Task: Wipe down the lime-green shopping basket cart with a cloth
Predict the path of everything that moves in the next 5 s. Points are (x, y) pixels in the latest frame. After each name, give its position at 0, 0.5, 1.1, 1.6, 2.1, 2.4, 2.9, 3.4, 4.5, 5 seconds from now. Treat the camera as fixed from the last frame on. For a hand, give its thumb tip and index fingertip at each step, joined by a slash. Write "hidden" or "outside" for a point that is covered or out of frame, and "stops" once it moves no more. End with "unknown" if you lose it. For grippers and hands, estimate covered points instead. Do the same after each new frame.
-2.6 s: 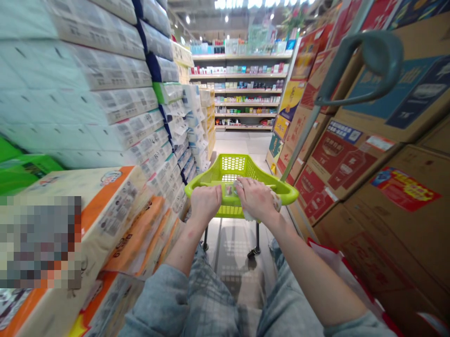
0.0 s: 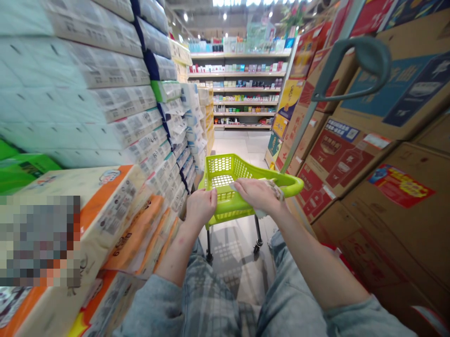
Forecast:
grey-white patterned cloth: (266, 188) (268, 190) (265, 193) (251, 197) (252, 191) (252, 195) (261, 192) (258, 200) (272, 197) (275, 198)
left hand: (214, 190)/(213, 202) (219, 189)/(219, 201) (224, 189)/(225, 199) (224, 187)/(224, 199) (234, 188)/(233, 199) (234, 190)/(236, 198) (249, 194)/(250, 189) (233, 188)/(238, 189) (252, 186)/(254, 184) (256, 192)/(254, 197)
right hand: (235, 182)/(237, 189) (235, 186)/(237, 193) (232, 190)/(235, 197) (250, 208)/(246, 189) (253, 187)/(249, 181) (252, 198)/(249, 192) (263, 188)/(256, 188) (263, 202)/(254, 198) (274, 185)/(274, 198) (273, 192)/(274, 197)

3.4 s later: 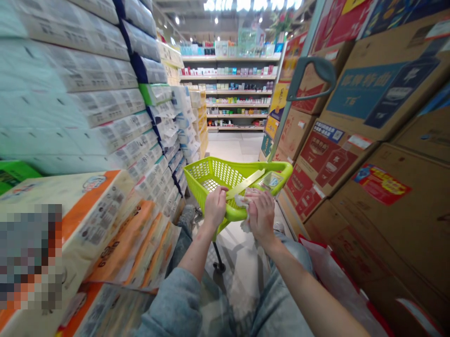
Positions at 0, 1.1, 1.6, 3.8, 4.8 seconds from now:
lime-green shopping cart: (226, 185) (232, 187) (232, 190) (215, 200) (213, 195)
grey-white patterned cloth: (247, 203) (263, 200) (265, 200) hidden (238, 164)
left hand: (223, 191)/(229, 192) (242, 189)/(245, 186) (247, 194)/(246, 199) (242, 210)/(243, 209) (241, 210)/(235, 213)
right hand: (253, 205)/(244, 201) (264, 188)/(264, 200) (263, 194)/(264, 199) unknown

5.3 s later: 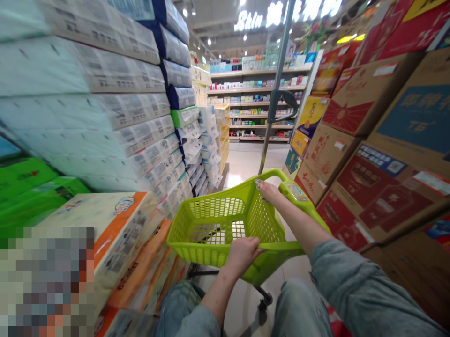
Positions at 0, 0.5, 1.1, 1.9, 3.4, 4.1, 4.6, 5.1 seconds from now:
lime-green shopping cart: (232, 227) (230, 233) (236, 237) (235, 237) (244, 230) (245, 228) stops
grey-white patterned cloth: (269, 203) (281, 220) (278, 252) (257, 247) hidden (279, 270) (299, 253) (296, 256)
left hand: (263, 249)/(256, 249) (253, 253)/(249, 247) (233, 256)/(229, 255) (238, 256)/(233, 254) (248, 253)/(249, 252) (246, 253)/(248, 247) stops

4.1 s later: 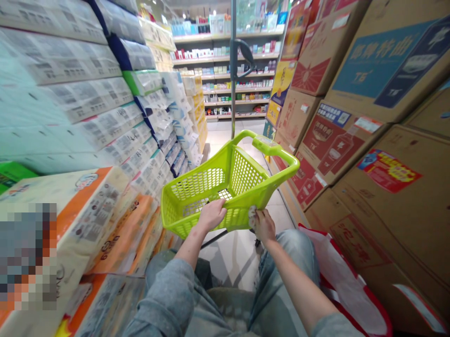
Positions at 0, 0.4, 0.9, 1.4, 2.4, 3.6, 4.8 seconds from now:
grey-white patterned cloth: (253, 217) (267, 199) (267, 205) (255, 205) (227, 205) (242, 186) (223, 202)
left hand: (223, 208)/(225, 203) (224, 208)/(226, 203) (226, 207)/(227, 202) (226, 207)/(227, 202) (211, 205)/(211, 212) (208, 203)/(211, 209) (199, 212)/(202, 221)
right hand: (257, 214)/(253, 212) (270, 201)/(277, 190) (265, 205)/(264, 200) unknown

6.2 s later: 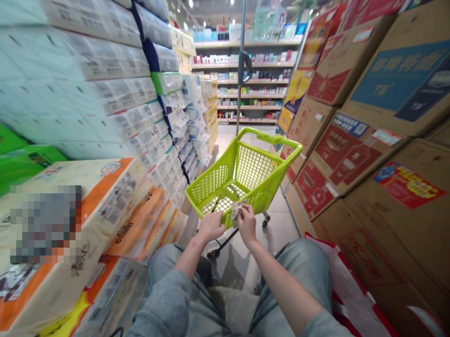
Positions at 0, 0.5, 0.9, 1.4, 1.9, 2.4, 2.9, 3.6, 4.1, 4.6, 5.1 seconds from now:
grey-white patterned cloth: (238, 210) (263, 197) (251, 213) (257, 211) (266, 202) (260, 207) (255, 210) (246, 216) (240, 222) (258, 191) (257, 193)
right hand: (240, 212)/(235, 210) (266, 197)/(265, 193) (255, 214)/(253, 212) (262, 211)/(258, 211) (266, 204)/(264, 200) (261, 211)/(258, 208) (253, 216)/(249, 213) (247, 222)/(243, 217) (244, 224)/(239, 220) (258, 197)/(255, 188) (258, 192)/(255, 190)

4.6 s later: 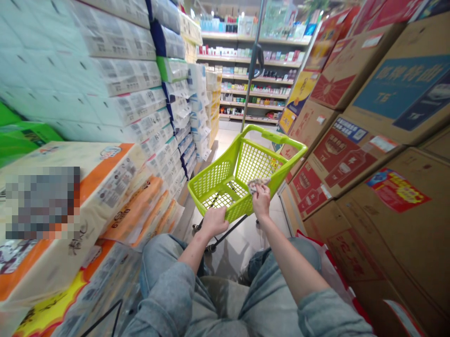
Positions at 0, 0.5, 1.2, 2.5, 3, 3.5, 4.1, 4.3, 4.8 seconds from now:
grey-white patterned cloth: (256, 186) (255, 188) (235, 203) (245, 206) (250, 197) (247, 211) (250, 211) (250, 211) (259, 215)
left hand: (224, 220)/(225, 215) (225, 221)/(225, 216) (225, 222)/(227, 202) (240, 213)/(235, 213) (230, 213)/(225, 212) (233, 214)/(228, 213) (238, 216)/(232, 215) stops
right hand: (256, 192)/(254, 184) (257, 187)/(254, 186) (238, 201)/(234, 201) (245, 207)/(239, 208) (252, 201)/(248, 196) (253, 213)/(253, 214) (256, 211)/(255, 212) (255, 213)/(255, 213) (261, 218)/(259, 212)

